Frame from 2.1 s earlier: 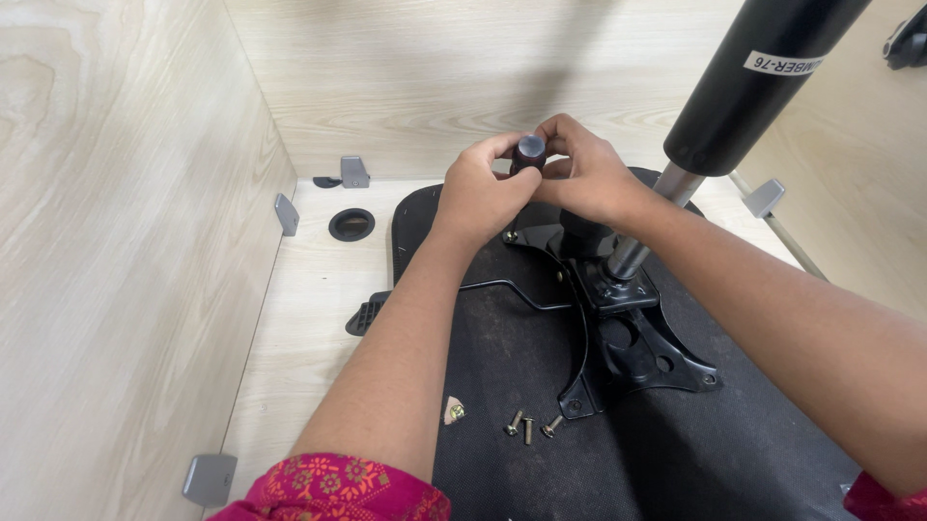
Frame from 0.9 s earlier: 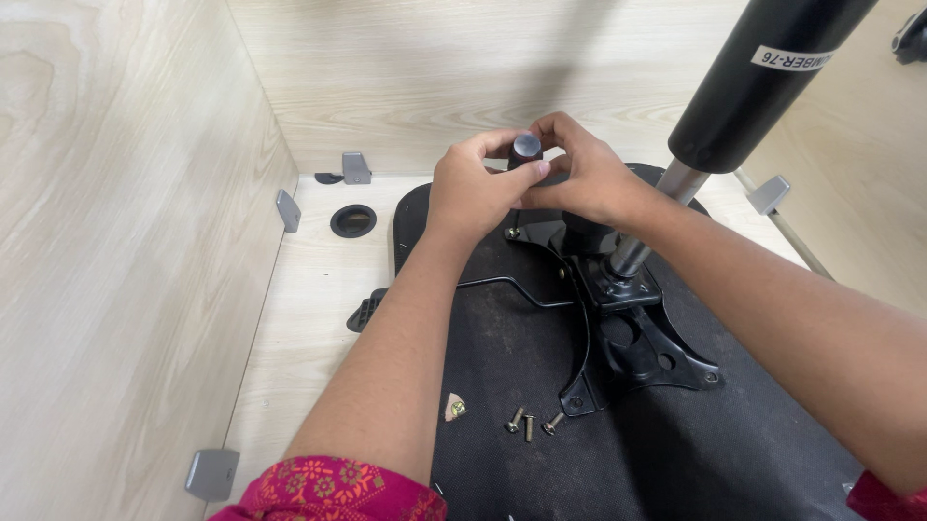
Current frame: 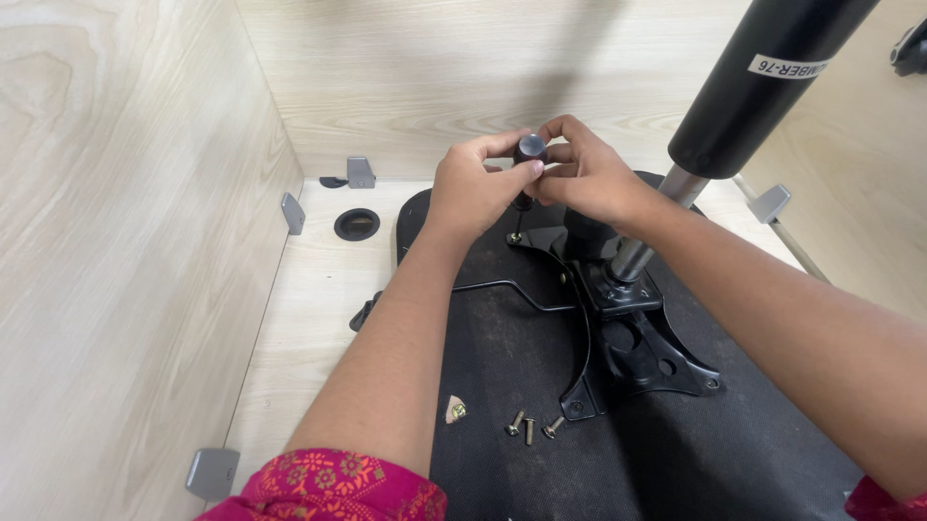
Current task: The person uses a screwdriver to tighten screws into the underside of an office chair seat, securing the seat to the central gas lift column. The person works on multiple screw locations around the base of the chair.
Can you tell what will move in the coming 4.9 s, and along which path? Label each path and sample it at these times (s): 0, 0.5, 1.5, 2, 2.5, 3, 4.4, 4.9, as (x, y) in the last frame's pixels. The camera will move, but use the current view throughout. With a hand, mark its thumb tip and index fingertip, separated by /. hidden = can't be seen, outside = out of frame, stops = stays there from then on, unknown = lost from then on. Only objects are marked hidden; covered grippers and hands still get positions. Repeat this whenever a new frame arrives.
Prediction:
black-handled screwdriver: (527, 162) (533, 164) (532, 158) (536, 161) (537, 154) (541, 155) (546, 155) (552, 155)
left hand: (538, 169)/(530, 137) (550, 173)/(531, 147) (543, 163)/(533, 132) (569, 163)/(535, 124) (554, 162)/(531, 143) (547, 161)/(546, 120) (551, 169)/(543, 123) (556, 168)/(543, 133)

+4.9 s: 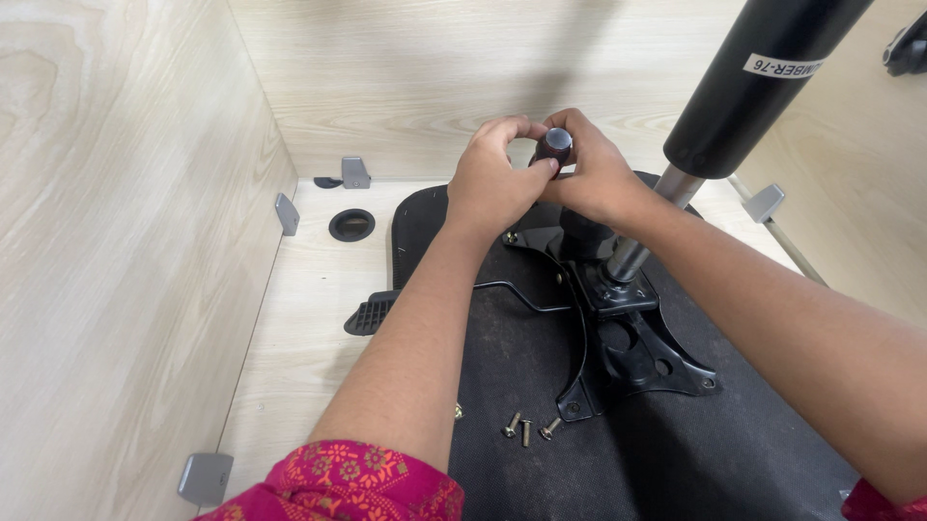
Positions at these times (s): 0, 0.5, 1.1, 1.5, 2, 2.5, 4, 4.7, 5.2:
left hand: (554, 167)/(541, 132) (556, 166)/(558, 125) (563, 172)/(536, 135) (552, 166)/(544, 134) (547, 159)/(545, 111) (561, 162)/(545, 131) (547, 162)/(542, 122) (550, 165)/(541, 116) (561, 163)/(539, 129)

